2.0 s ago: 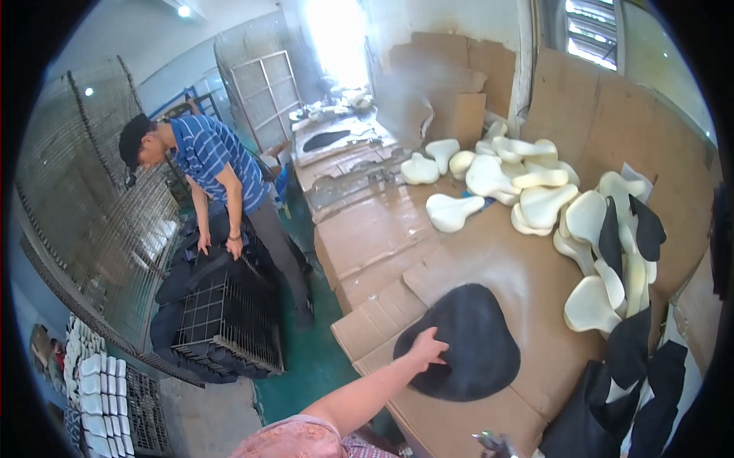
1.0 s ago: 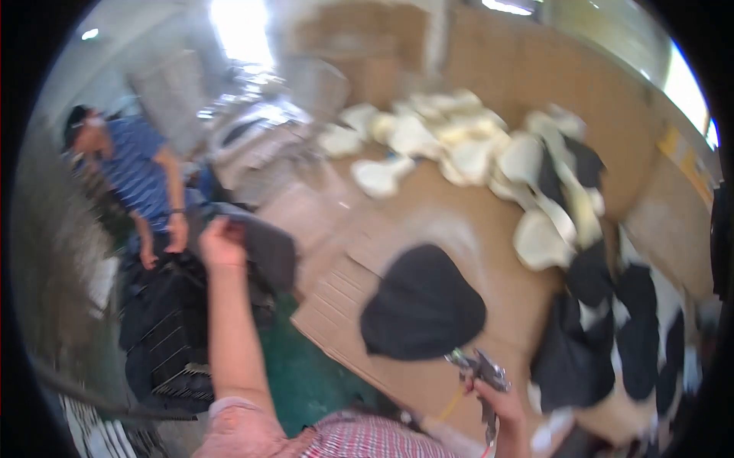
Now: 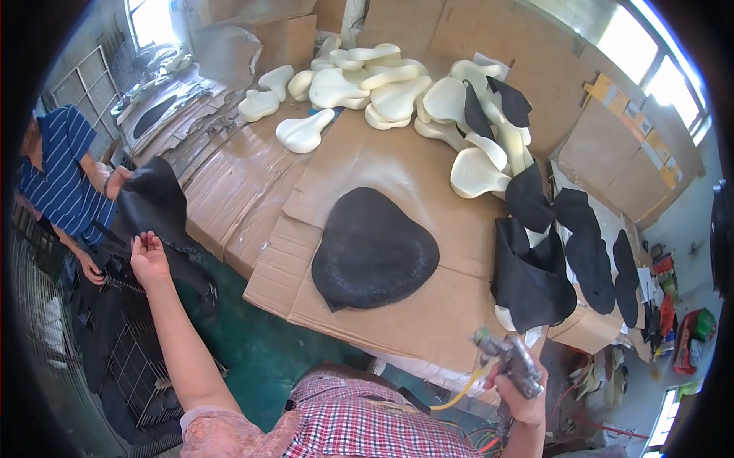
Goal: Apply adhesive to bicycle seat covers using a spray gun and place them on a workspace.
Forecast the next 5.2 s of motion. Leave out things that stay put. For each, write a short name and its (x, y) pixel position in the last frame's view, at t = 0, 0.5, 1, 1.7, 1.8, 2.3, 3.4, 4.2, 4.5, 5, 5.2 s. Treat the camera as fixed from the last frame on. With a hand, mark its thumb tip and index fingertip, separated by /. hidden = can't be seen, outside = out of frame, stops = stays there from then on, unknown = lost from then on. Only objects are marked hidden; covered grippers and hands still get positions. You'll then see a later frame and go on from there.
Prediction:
metal spray gun: (513, 362) (522, 369) (538, 327) (541, 361) (542, 343) (534, 347) (541, 361) (526, 374) (531, 373) (506, 294) (489, 294)
black seat cover: (153, 203) (97, 249) (97, 249) hidden hidden hidden hidden hidden hidden hidden hidden
black seat cover: (373, 251) (373, 251) (375, 250) (378, 248) (380, 248) (431, 161) (164, 266) (85, 341) (85, 341) hidden hidden
black seat cover: hidden hidden hidden hidden hidden (379, 252) (379, 252) (374, 252) (365, 251) (374, 236) (399, 206)
left hand: (135, 237)/(138, 233) (261, 261)/(254, 251) (321, 277)/(316, 269) (331, 274)/(312, 265) (338, 274)/(320, 261) (392, 115)/(386, 99) (108, 260)/(109, 249) (309, 276)/(305, 269) (314, 280)/(313, 274) (353, 253)/(336, 242) (385, 177)/(374, 157)
right hand: (495, 386)/(502, 346) (514, 393)/(513, 353) (528, 349)/(529, 310) (537, 380)/(534, 344) (532, 365)/(532, 329) (529, 370)/(527, 334) (528, 378)/(533, 345) (524, 391)/(522, 358) (527, 392)/(526, 358) (507, 310)/(500, 290) (495, 313)/(487, 298)

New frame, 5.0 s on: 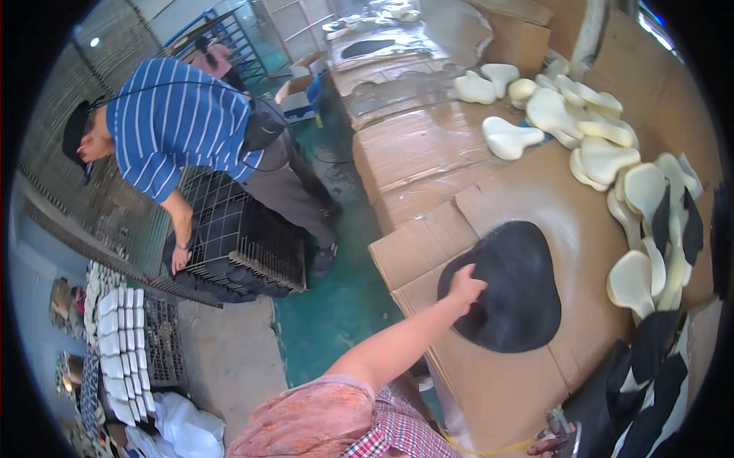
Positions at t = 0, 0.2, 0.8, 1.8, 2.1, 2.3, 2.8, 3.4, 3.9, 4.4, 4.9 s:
metal spray gun: (562, 434) (552, 421) (498, 450) (420, 383) (453, 395) (493, 444) outside outside outside outside outside
black seat cover: (513, 286) (553, 277) (338, 239) (272, 225) (210, 167) (210, 167) (210, 167) hidden hidden hidden hidden
black seat cover: hidden (490, 310) (490, 310) (490, 310) (490, 310) (490, 310) (490, 310) (490, 310) (490, 310) (502, 298) (502, 298)
left hand: (485, 286)/(477, 265) (560, 242)/(561, 213) (288, 194)/(287, 168) (214, 233)/(214, 223) (253, 224)/(255, 223) (272, 214)/(276, 213) (329, 214)/(336, 210) (353, 243)/(358, 236) (433, 288)/(438, 278) (441, 284)/(441, 279) (445, 287)/(438, 269)
right hand: (548, 449)/(561, 426) (539, 441)/(547, 423) outside/(507, 446) (425, 406)/(429, 392) (446, 426)/(458, 406) outside/(498, 430) outside outside outside outside outside

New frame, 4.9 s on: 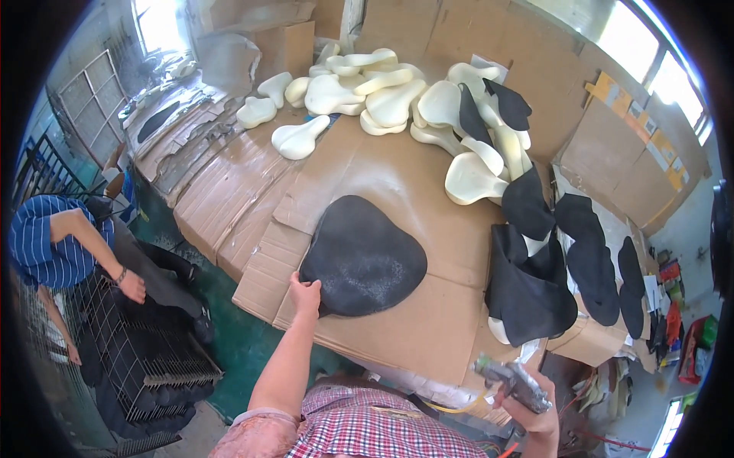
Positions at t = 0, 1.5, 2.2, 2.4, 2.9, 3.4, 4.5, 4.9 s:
metal spray gun: (516, 384) (522, 355) (509, 369) (503, 376) (528, 363) (533, 391) hidden hidden
black seat cover: (364, 258) (158, 274) (60, 287) (60, 287) hidden hidden hidden hidden
black seat cover: hidden (359, 259) (359, 259) (357, 258) (365, 258) (366, 257) (170, 278) (137, 284)
left hand: (316, 283)/(302, 274) (132, 264)/(127, 254) (242, 272)/(236, 262) (301, 280)/(297, 272) (317, 280)/(312, 275) (329, 283)/(313, 269) (183, 223)/(174, 211) (153, 253)/(147, 240)
right hand: (506, 404)/(508, 368) (508, 374)/(517, 339) (504, 385)/(502, 356) (497, 398)/(494, 365) (516, 385)/(520, 350) (525, 410)/(530, 374) (398, 314)/(377, 287) (403, 328)/(388, 302)

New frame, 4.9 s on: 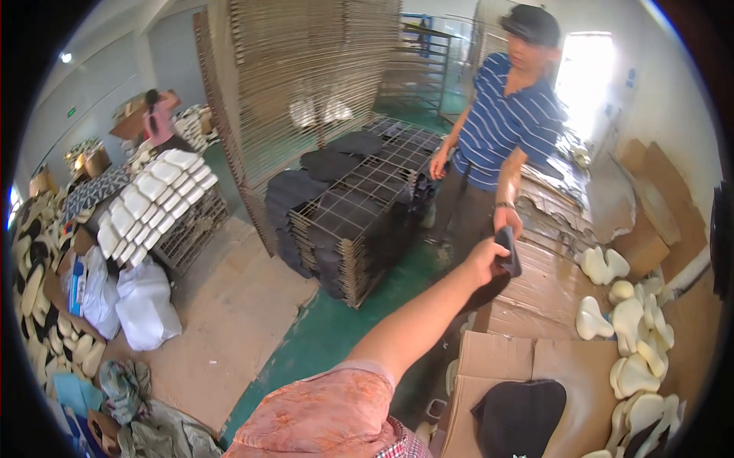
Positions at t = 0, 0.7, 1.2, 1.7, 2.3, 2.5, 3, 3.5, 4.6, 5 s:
black seat cover: (502, 261) (480, 158) (480, 158) hidden hidden hidden hidden hidden hidden hidden
black seat cover: (520, 419) (520, 419) (520, 419) (520, 419) (522, 426) (522, 425) (545, 431) (622, 363) (538, 201) (538, 201)
left hand: (505, 253)/(510, 240) (472, 295)/(476, 300) (483, 342)/(486, 340) (483, 374)/(488, 371) (493, 389)/(494, 387) (495, 389)/(497, 383) (529, 424)/(544, 412) (609, 316)/(616, 301) (514, 330)/(519, 322) (490, 389)/(494, 382)

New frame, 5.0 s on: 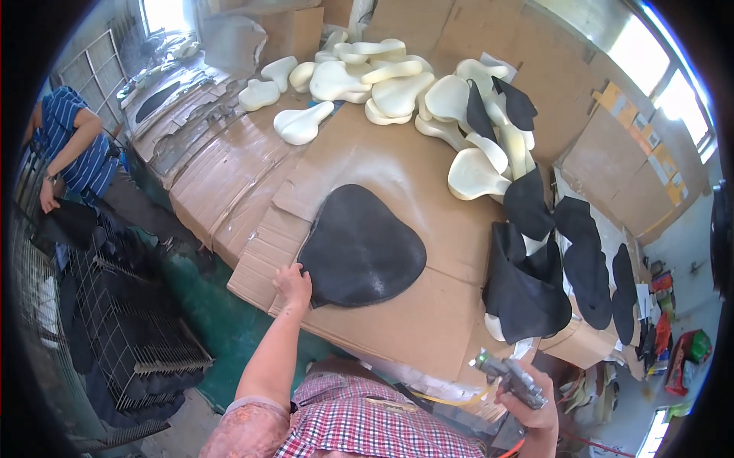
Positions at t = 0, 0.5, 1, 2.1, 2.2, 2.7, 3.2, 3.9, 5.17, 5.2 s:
metal spray gun: (513, 380) (528, 389) (517, 383) (497, 369) (507, 348) (519, 375) (519, 348) (524, 372) (503, 389) (499, 385)
black seat cover: (360, 248) (368, 248) (367, 247) (175, 245) (176, 252) (175, 258) (102, 185) hidden hidden hidden
black seat cover: hidden hidden hidden (357, 250) (357, 250) (357, 250) (357, 250) (363, 247) (183, 247) (181, 250)
left hand: (306, 274)/(300, 268) (319, 265)/(309, 262) (336, 272)/(324, 254) (137, 231)/(128, 220) (135, 237)/(127, 227) (134, 245)/(128, 238) (254, 254)/(251, 243) (313, 272)/(308, 264) (132, 227)/(124, 215) (132, 232)/(123, 219)
right hand: (505, 401)/(506, 367) (519, 406)/(526, 372) (504, 408)/(506, 372) (486, 394)/(485, 355) (494, 374)/(498, 335) (509, 397)/(511, 356) (508, 374)/(512, 334) (512, 392)/(517, 356) (499, 408)/(497, 374) (493, 408)/(491, 372)

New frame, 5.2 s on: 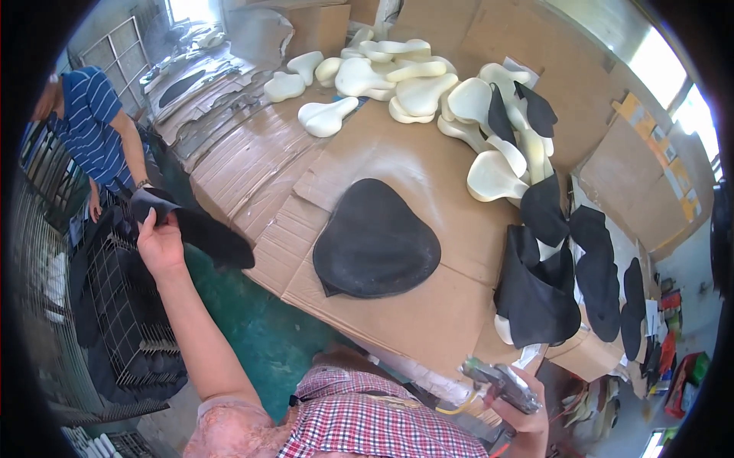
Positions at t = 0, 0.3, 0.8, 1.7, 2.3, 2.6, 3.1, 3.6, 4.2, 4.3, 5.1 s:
metal spray gun: (503, 384) (527, 348) (523, 365) (526, 376) (529, 369) (513, 390) (505, 388) (529, 382) (519, 377) (526, 363) (521, 379)
black seat cover: (198, 229) (186, 245) (167, 189) (167, 189) hidden hidden hidden hidden hidden hidden hidden
black seat cover: (375, 242) (375, 242) (375, 242) (384, 240) (400, 216) (361, 162) (194, 224) (179, 202) (124, 191) stops
black seat cover: hidden hidden hidden hidden (401, 254) (401, 254) (401, 254) (401, 254) (381, 241) (380, 240) (386, 240)
left hand: (150, 208)/(143, 195) (150, 231)/(146, 220) (172, 229)/(178, 228) (328, 259)/(324, 252) (367, 197)/(359, 175) (274, 130)/(265, 113) (154, 203)/(145, 196) (153, 216)/(146, 207) (322, 263)/(317, 253) (322, 266)/(316, 257) (332, 263)/(319, 249)
right hand: (496, 407)/(496, 371) (510, 368)/(521, 332) (508, 389)/(512, 351) (512, 398)/(520, 362) (516, 393)/(525, 352) (504, 412)/(506, 374) (494, 410)/(494, 375) (516, 397)/(526, 365) (510, 399)/(513, 365) (508, 391)/(511, 358) (512, 396)/(519, 360)

